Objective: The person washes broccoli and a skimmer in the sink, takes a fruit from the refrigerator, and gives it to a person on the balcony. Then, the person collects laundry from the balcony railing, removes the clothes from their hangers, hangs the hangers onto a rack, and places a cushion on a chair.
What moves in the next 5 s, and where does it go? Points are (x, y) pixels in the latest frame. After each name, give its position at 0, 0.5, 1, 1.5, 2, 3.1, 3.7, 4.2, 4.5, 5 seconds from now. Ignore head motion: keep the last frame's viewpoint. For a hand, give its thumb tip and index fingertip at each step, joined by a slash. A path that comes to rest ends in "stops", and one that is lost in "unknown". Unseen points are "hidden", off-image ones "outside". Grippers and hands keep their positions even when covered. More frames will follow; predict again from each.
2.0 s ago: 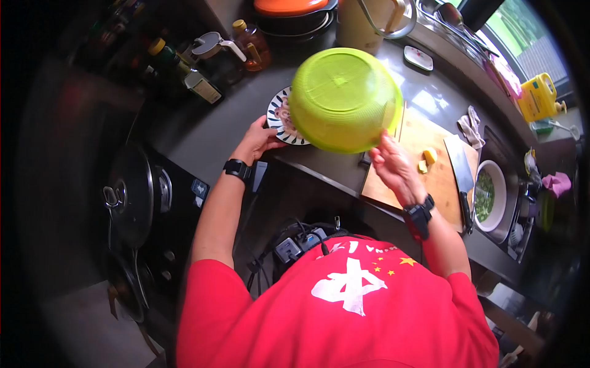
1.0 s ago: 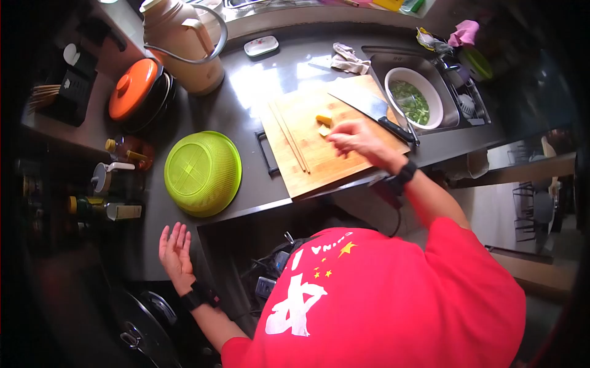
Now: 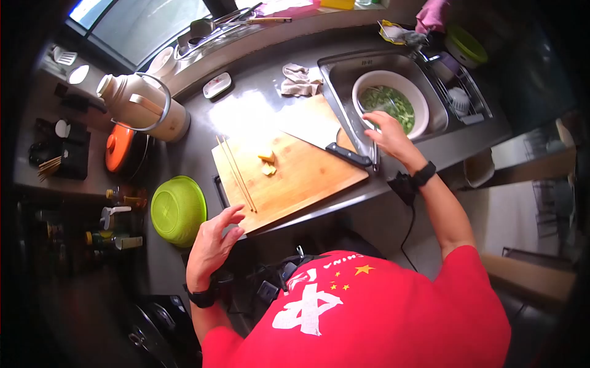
left hand: (243, 228)/(242, 205) (261, 271)/(248, 247) (271, 331)/(253, 313) (276, 342)/(266, 326) (398, 301)/(407, 283) (543, 219)/(545, 216) (558, 217)/(559, 218) (564, 197)/(565, 197) (567, 185)/(568, 185) (571, 205)/(571, 207)
right hand: (368, 130)/(365, 116) (299, 93)/(287, 83) (288, 82)/(284, 78) (353, 243)/(358, 237) (442, 278)/(437, 270) (518, 265)/(520, 259) (527, 251)/(526, 248) (552, 217)/(548, 218) (548, 224)/(541, 226) (553, 224)/(549, 227)

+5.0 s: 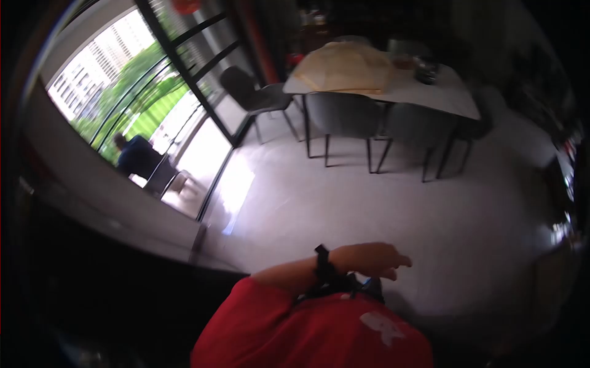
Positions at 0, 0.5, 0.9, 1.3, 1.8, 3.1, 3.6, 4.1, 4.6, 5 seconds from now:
glass refrigerator door: hidden (139, 244) (139, 244) (139, 244) (139, 244) (139, 244) (139, 244) (139, 244) (139, 244) (113, 247)
left hand: (394, 276)/(410, 262) (455, 153)/(461, 144) (488, 112)/(491, 111) (496, 117)/(494, 116) (451, 116)/(444, 108) (163, 210)/(158, 216) (127, 232)/(123, 240) (132, 237)/(130, 244) (132, 240)/(132, 247) (129, 237)/(130, 247)
right hand: (404, 308)/(410, 303) (459, 241)/(460, 240) (483, 227)/(484, 232) (498, 192)/(498, 194) (462, 150)/(463, 152) (251, 158)/(252, 159) (217, 168)/(219, 168) (194, 179)/(196, 180) (188, 168)/(189, 170) (186, 172)/(188, 173)

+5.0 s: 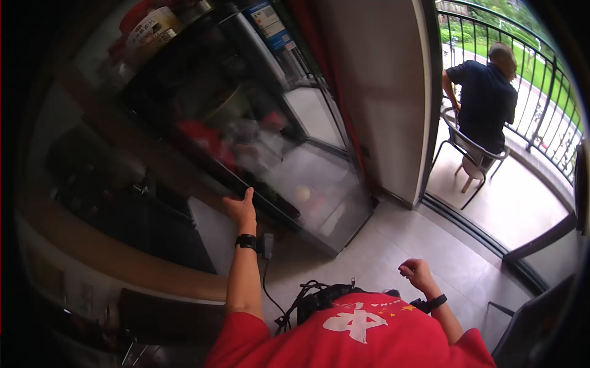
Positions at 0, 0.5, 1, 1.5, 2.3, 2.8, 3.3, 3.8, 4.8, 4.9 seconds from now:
glass refrigerator door: (263, 138) (263, 137) (373, 129) (391, 132) (382, 77) (379, 74) (333, 100) (284, 134) stops
small reddish fruit: hidden hidden hidden hidden hidden (312, 116) (328, 230) (362, 223) (498, 182) (499, 178)
left hand: (249, 185)/(235, 193) (277, 215)/(254, 208) (318, 233)/(325, 213) (300, 133)/(293, 126) (302, 102)/(295, 109) (312, 113)/(311, 111) (312, 237)/(343, 223) (361, 236)/(370, 211) (269, 190)/(269, 180) (266, 188)/(265, 178)
right hand: (402, 266)/(402, 268) (359, 249)/(360, 237) (361, 249)/(385, 210) (397, 210)/(416, 195) (406, 212)/(428, 197) (404, 214)/(424, 200) (377, 227)/(393, 208) (377, 233)/(367, 214) (500, 178)/(500, 181) (501, 175)/(501, 177)

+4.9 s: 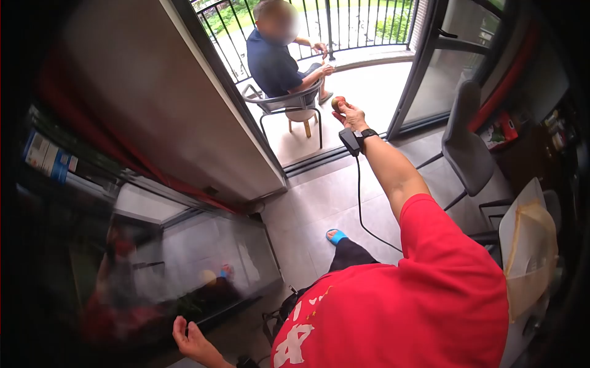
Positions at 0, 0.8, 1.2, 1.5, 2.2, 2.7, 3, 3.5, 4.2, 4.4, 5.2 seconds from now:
small reddish fruit: (338, 103) (321, 71) (320, 56) (320, 56) hidden hidden hidden hidden hidden hidden hidden
left hand: (189, 322)/(178, 316) (170, 282)/(163, 290) (168, 280)/(164, 289) (166, 282)/(162, 291) outside outside outside outside unknown
right hand: (339, 99)/(339, 100) (320, 67)/(325, 70) (321, 63)/(321, 65) (313, 119)/(313, 122) (349, 251)/(348, 242) (352, 323)/(349, 317) (339, 364)/(337, 357) outside outside outside outside

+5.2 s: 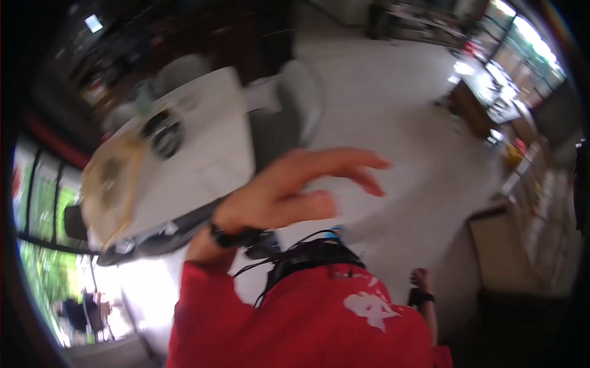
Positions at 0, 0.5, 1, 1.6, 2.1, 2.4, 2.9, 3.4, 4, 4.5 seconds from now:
left hand: (336, 209)/(375, 154) (471, 44)/(481, 30) (476, 25)/(472, 14) outside outside outside outside (449, 4)/(447, 4) (457, 22)/(458, 23) (472, 28)/(473, 28)
right hand: (416, 268)/(414, 270) (413, 275)/(411, 275) (451, 164)/(450, 166) (441, 127)/(441, 128) (447, 97)/(448, 98) (439, 57)/(440, 58) (453, 77)/(453, 79) (460, 52)/(459, 53) (466, 62)/(465, 62) (480, 57)/(479, 58)

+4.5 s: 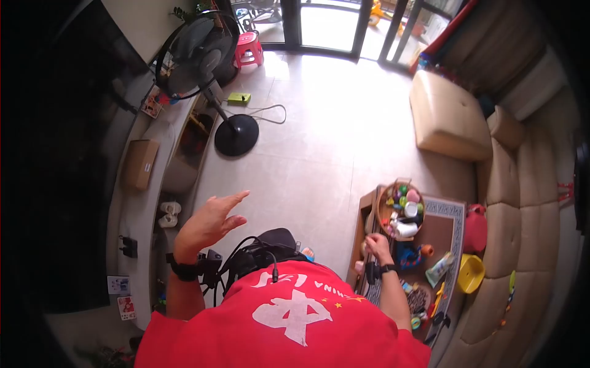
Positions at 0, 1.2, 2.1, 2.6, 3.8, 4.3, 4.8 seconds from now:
dark-framed sliding screen door: (330, 25) (330, 25) (330, 25) outside outside outside outside
left hand: (246, 219)/(248, 190) outside outside outside outside outside outside
right hand: (367, 237)/(367, 237) (388, 22)/(388, 24) outside outside outside outside outside

